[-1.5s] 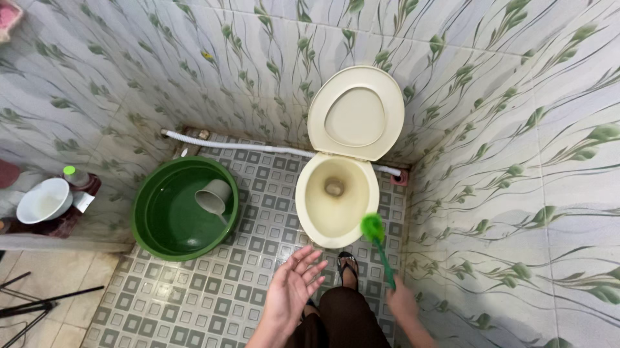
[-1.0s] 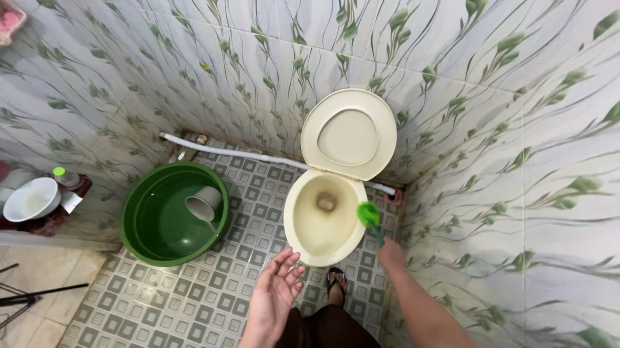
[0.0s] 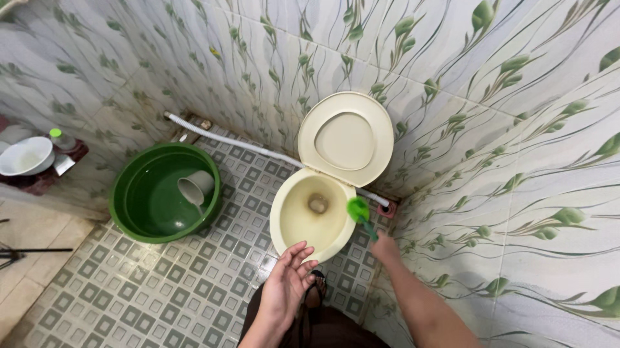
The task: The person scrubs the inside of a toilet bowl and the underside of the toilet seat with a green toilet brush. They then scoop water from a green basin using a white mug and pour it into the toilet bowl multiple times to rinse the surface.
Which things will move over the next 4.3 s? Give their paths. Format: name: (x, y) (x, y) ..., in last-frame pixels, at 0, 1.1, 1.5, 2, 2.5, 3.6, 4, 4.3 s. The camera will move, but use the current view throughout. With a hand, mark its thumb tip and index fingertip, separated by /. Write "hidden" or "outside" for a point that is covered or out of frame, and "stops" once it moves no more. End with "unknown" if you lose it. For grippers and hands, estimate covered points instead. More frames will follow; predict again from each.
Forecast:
green toilet brush: (366, 221) (358, 219) (354, 262) (356, 220) (354, 261) (358, 249) (358, 217) (357, 248)
left hand: (288, 254)/(305, 244) (262, 239)/(281, 231) (265, 237)/(283, 230) (269, 235)/(287, 229) (274, 239)/(291, 231) stops
right hand: (373, 243)/(375, 238) (359, 238)/(366, 226) (360, 297)/(364, 288) (360, 239)/(363, 233) (360, 296)/(367, 282) (364, 284)/(370, 269) (363, 237)/(367, 226) (364, 280)/(368, 271)

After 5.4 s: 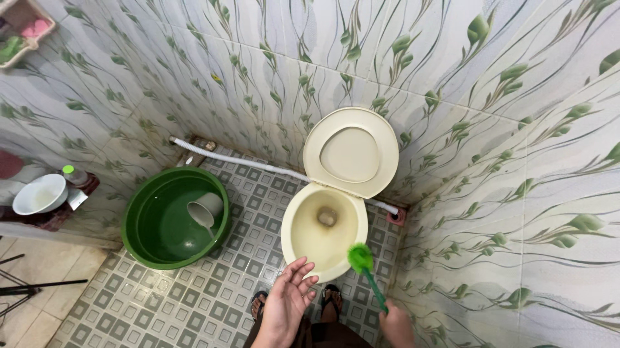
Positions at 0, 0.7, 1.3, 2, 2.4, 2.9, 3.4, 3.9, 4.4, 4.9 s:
green toilet brush: (369, 276) (371, 239) (374, 248) (374, 282) (370, 229) (372, 282) (369, 229) (372, 284) (368, 233) (373, 283)
right hand: (380, 308)/(384, 299) (374, 266)/(379, 260) (382, 273)/(383, 264) (386, 319)/(391, 314) (373, 249)/(380, 242) (381, 314)/(387, 305) (374, 249)/(378, 244) (383, 318)/(388, 310) (373, 253)/(375, 248) (386, 315)/(391, 306)

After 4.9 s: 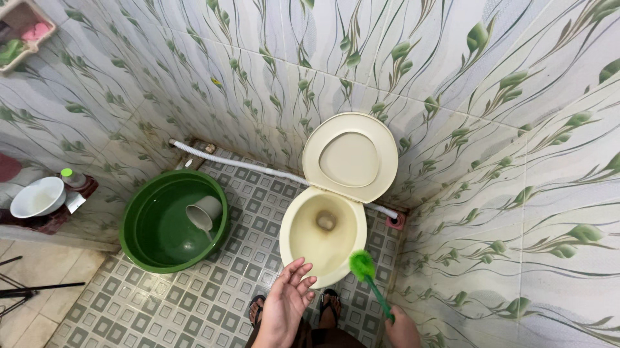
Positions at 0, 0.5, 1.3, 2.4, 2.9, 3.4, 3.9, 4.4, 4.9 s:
green toilet brush: (372, 284) (369, 238) (370, 242) (369, 231) (371, 283) (367, 228) (369, 285) (369, 229) (372, 288)
right hand: (384, 316)/(390, 307) (374, 259)/(376, 253) (376, 266)/(379, 258) (375, 254)/(378, 249) (382, 318)/(387, 304) (371, 250)/(374, 245) (381, 318)/(386, 309) (373, 252)/(378, 246) (383, 320)/(388, 312)

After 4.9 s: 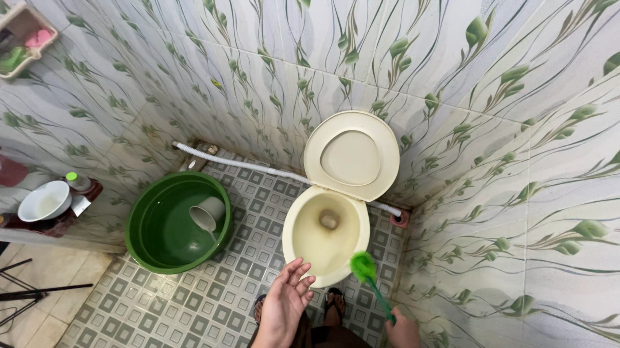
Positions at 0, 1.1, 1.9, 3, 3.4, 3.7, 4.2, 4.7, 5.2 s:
green toilet brush: (374, 286) (375, 274) (375, 276) (375, 280) (372, 243) (370, 236) (375, 276) (369, 233) (377, 286)
right hand: (385, 318)/(390, 310) (384, 301)/(388, 296) (385, 304)/(390, 297) (385, 311)/(391, 307) (377, 267)/(381, 256) (375, 264)/(379, 257) (383, 306)/(388, 296) (372, 258)/(376, 248) (387, 318)/(390, 311)

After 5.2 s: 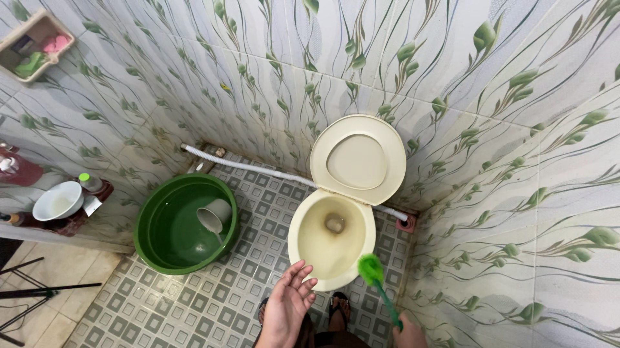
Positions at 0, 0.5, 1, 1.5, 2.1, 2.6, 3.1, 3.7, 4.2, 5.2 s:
green toilet brush: (381, 290) (375, 237) (377, 287) (374, 238) (377, 281) (372, 234) (373, 290) (371, 231) (356, 291) (355, 290)
left hand: (288, 275)/(304, 262) (286, 274)/(303, 261) (286, 273)/(302, 261) (287, 274)/(303, 262) (289, 275)/(304, 262) (288, 277)/(303, 263) (284, 275)/(301, 262) (267, 271)/(285, 264) (266, 267)/(284, 262) (263, 281)/(280, 275)
right hand: (391, 322)/(395, 315) (380, 260)/(383, 253) (388, 317)/(393, 308) (379, 261)/(384, 253) (389, 317)/(393, 311) (375, 256)/(381, 251) (384, 323)/(388, 316) (373, 252)/(378, 248) (357, 335)/(362, 329) (352, 333)/(359, 329)

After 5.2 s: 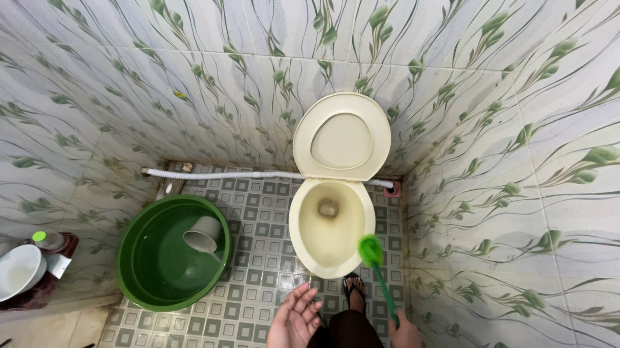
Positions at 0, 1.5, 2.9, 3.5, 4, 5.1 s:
green toilet brush: (379, 275) (381, 227) (345, 146) (325, 166) (361, 137) (368, 132)
left hand: (292, 298)/(306, 285) (285, 298)/(300, 285) (282, 264)/(292, 241) (289, 270)/(299, 246) (285, 262)/(297, 240) (280, 266)/(292, 244)
right hand: (389, 318)/(393, 312) (385, 249)/(391, 244) (387, 179)/(386, 166) (362, 183)/(354, 176) (404, 170)/(404, 157) (411, 166)/(411, 154)

